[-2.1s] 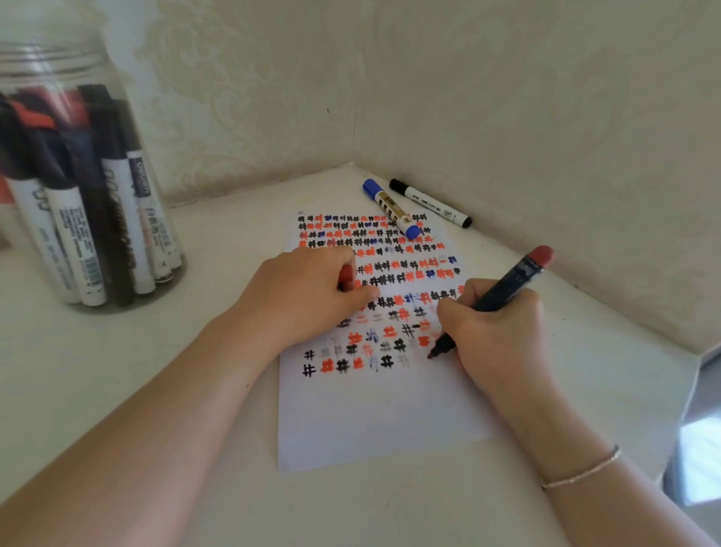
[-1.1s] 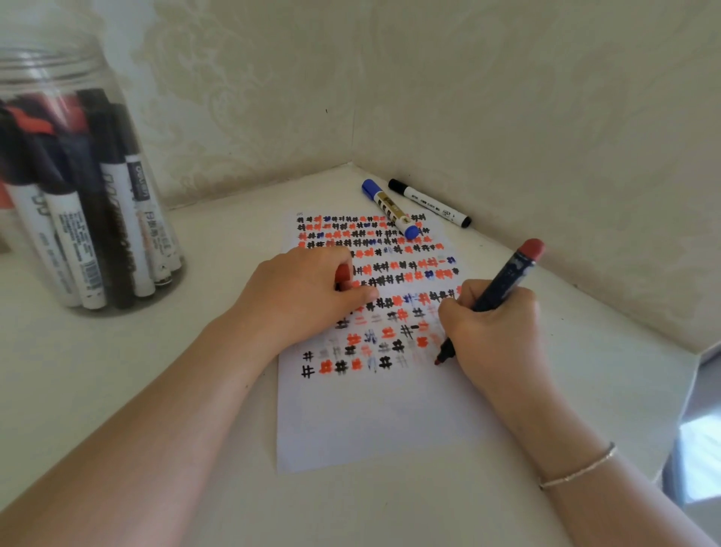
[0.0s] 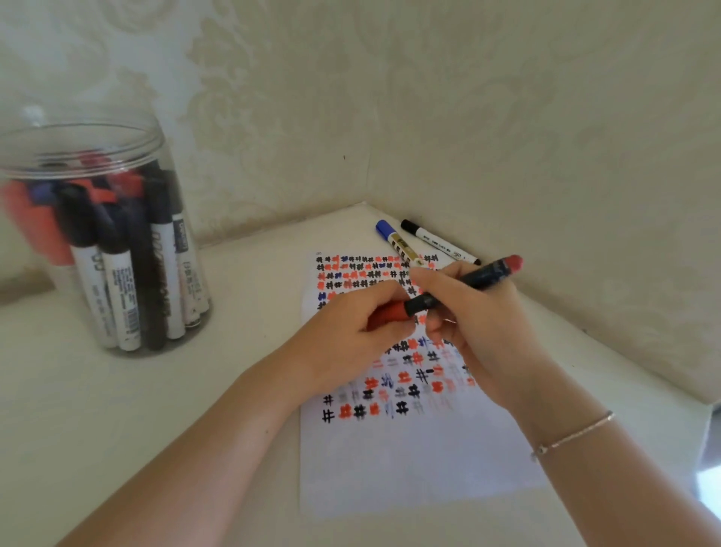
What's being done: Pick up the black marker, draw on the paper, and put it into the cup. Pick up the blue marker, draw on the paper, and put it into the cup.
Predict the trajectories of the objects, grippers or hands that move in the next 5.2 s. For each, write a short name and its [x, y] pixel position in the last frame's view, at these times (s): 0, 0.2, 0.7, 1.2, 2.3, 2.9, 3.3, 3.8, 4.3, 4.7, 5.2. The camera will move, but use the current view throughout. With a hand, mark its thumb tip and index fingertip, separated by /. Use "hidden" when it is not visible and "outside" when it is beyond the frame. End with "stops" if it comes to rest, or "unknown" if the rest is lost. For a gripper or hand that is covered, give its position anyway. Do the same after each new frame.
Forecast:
black marker with red cap: [448, 291] [427, 284] [420, 280] [288, 141] [105, 129] hidden hidden hidden hidden hidden hidden
white and gold marker with blue cap: [401, 246] [401, 246] [401, 246] hidden [387, 246] [286, 183] [304, 141] [429, 221] [439, 230] [515, 225] [486, 254]
left hand: [419, 318]/[425, 313] [412, 311]/[422, 302] [386, 291]/[392, 291] [289, 117]/[277, 78] [97, 62]/[147, 73] [133, 113]/[86, 165] [280, 122]/[301, 79] [436, 246]/[422, 280] [475, 265]/[422, 292] [466, 280]/[411, 304] [399, 284]/[377, 286]
right hand: [410, 271]/[430, 291] [399, 254]/[395, 284] [417, 255]/[421, 284] [311, 170]/[300, 148] [387, 248]/[380, 214] [279, 181]/[277, 158] [311, 109]/[295, 95] [361, 212]/[399, 238] [396, 241]/[417, 250] [476, 228]/[487, 227] [442, 240]/[466, 263]

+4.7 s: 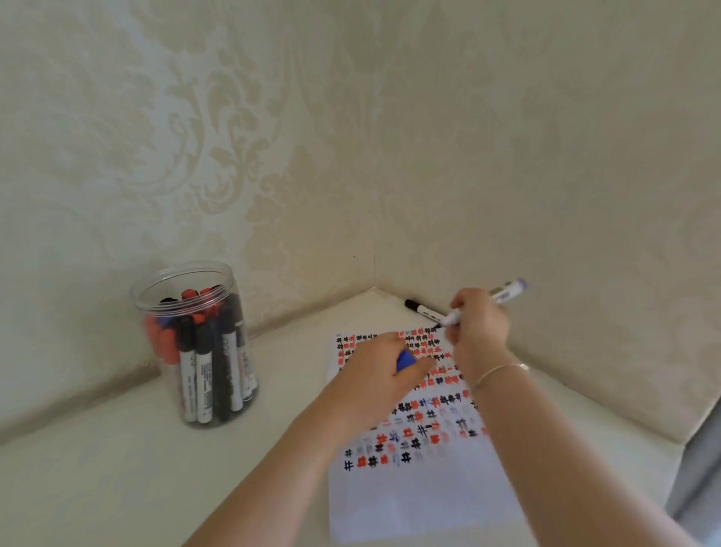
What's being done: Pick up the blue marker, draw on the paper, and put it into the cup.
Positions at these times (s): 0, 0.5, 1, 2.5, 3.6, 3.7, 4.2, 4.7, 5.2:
white and gold marker with blue cap: [482, 302] [462, 328] [476, 390] [491, 395] [512, 396] [508, 395] [465, 388] [453, 387] [438, 390]
left hand: [436, 351]/[403, 372] [398, 356]/[381, 359] [415, 367]/[382, 377] [417, 375]/[385, 381] [433, 398]/[442, 391] [435, 397]/[444, 390] [440, 390]/[454, 382] [427, 361]/[432, 390] [415, 353]/[421, 375]
right hand: [447, 310]/[455, 309] [422, 321]/[441, 337] [442, 399]/[456, 411] [453, 407]/[466, 420] [483, 376]/[481, 387] [476, 377]/[483, 392] [444, 379]/[444, 382] [446, 392]/[450, 384] [434, 405]/[433, 392]

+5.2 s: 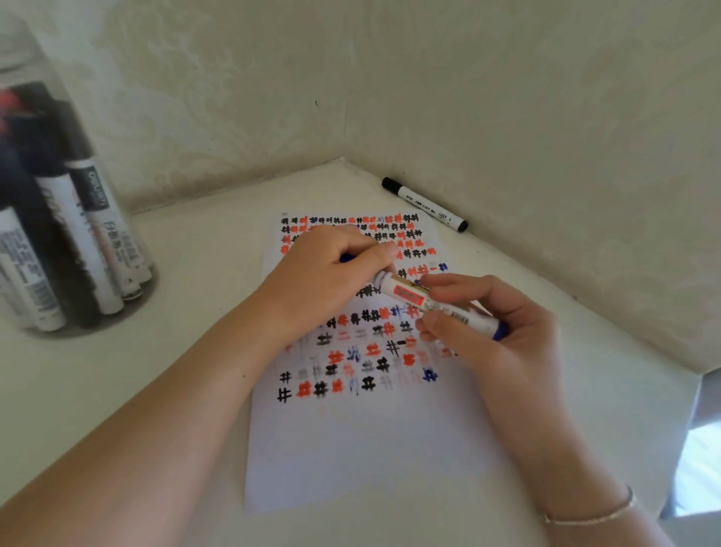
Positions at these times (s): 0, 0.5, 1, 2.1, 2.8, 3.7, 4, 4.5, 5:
white and gold marker with blue cap: [426, 300] [423, 298] [416, 305] [403, 233] hidden outside outside outside outside
left hand: [401, 245]/[403, 277] [410, 241]/[404, 268] [408, 245]/[406, 289] [385, 201]/[372, 186] unknown
right hand: [420, 320]/[425, 305] [423, 327]/[431, 322] [405, 310]/[404, 283] [404, 237]/[398, 213] outside outside outside outside outside/[0, 43]

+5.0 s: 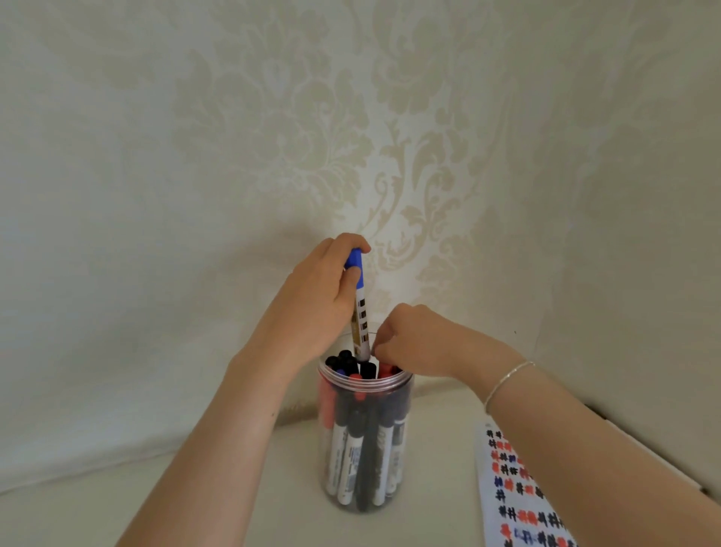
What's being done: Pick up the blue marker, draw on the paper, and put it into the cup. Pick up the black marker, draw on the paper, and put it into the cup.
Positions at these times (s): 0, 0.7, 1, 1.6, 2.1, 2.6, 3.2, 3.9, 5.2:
white and gold marker with blue cap: [358, 307] [366, 357] [371, 358] [383, 361] [383, 361] [383, 361] hidden hidden hidden
white marker with black cap: [647, 448] [647, 448] [647, 448] [618, 430] [572, 411] [563, 378] outside outside outside
left hand: [351, 265]/[372, 246] [379, 348]/[377, 348] [376, 342]/[370, 354] [552, 400]/[569, 380] [531, 433]/[531, 394] [612, 428]/[616, 455] [650, 522]/[574, 546] outside outside
right hand: [375, 347]/[387, 364] [391, 335]/[377, 337] [394, 339]/[386, 355] [650, 444]/[637, 424] [583, 425]/[586, 420] [536, 395]/[572, 402] outside outside outside

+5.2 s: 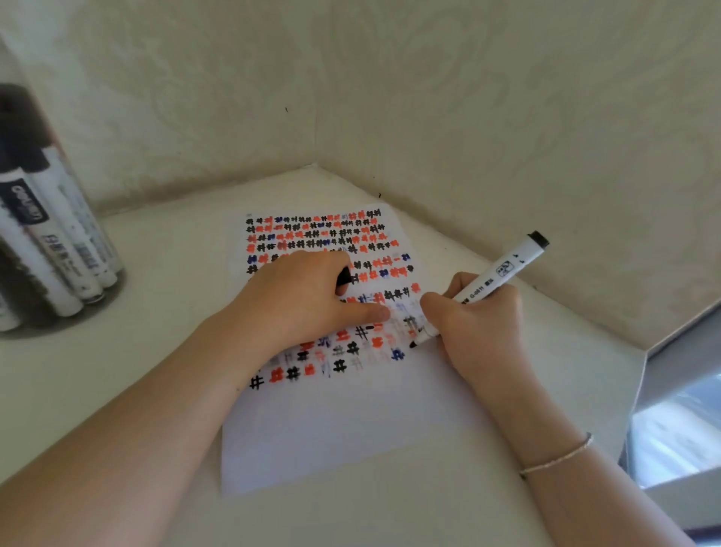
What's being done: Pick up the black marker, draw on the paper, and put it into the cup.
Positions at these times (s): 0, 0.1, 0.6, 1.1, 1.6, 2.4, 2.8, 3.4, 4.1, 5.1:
white marker with black cap: [480, 288] [478, 288] [473, 289] [474, 288] [496, 280] [433, 227] [429, 223] [363, 214] [243, 162] outside
left hand: [397, 309]/[340, 295] [397, 309]/[340, 295] [396, 308]/[338, 295] [394, 309]/[338, 294] [383, 295]/[345, 293] [395, 262]/[400, 266] [402, 258]/[412, 253] [324, 200]/[328, 252] [216, 76]/[193, 92] outside
right hand: [429, 304]/[462, 314] [427, 304]/[459, 315] [425, 310]/[448, 315] [425, 310]/[451, 316] [430, 288]/[460, 302] [386, 208]/[410, 229] [393, 197]/[413, 231] [405, 143]/[408, 184] [276, 162]/[265, 181] outside

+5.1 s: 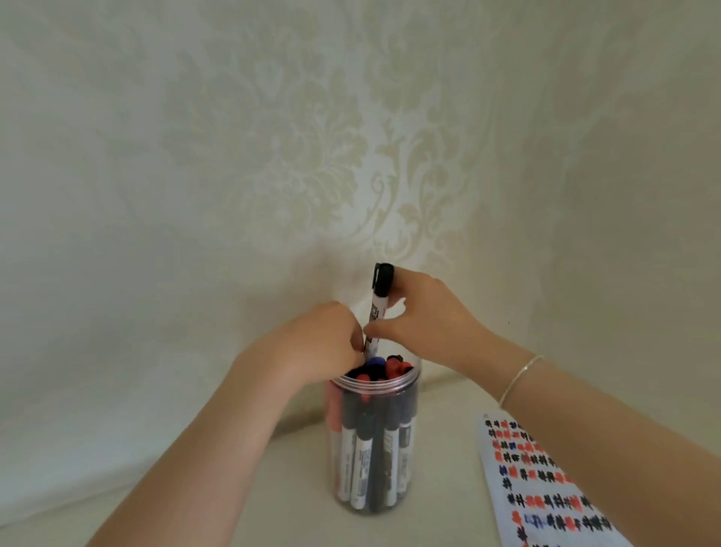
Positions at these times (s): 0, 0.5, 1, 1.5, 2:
white marker with black cap: [377, 314] [372, 324] [374, 332] [363, 353] [370, 359]
left hand: [361, 352]/[359, 355] [372, 359]/[360, 363] [368, 352]/[349, 356] [339, 328]/[359, 327] [344, 345]/[366, 353]
right hand: [366, 327]/[373, 301] [365, 308]/[374, 293] [363, 292]/[358, 291] [369, 333]/[358, 328] [389, 349]/[370, 355]

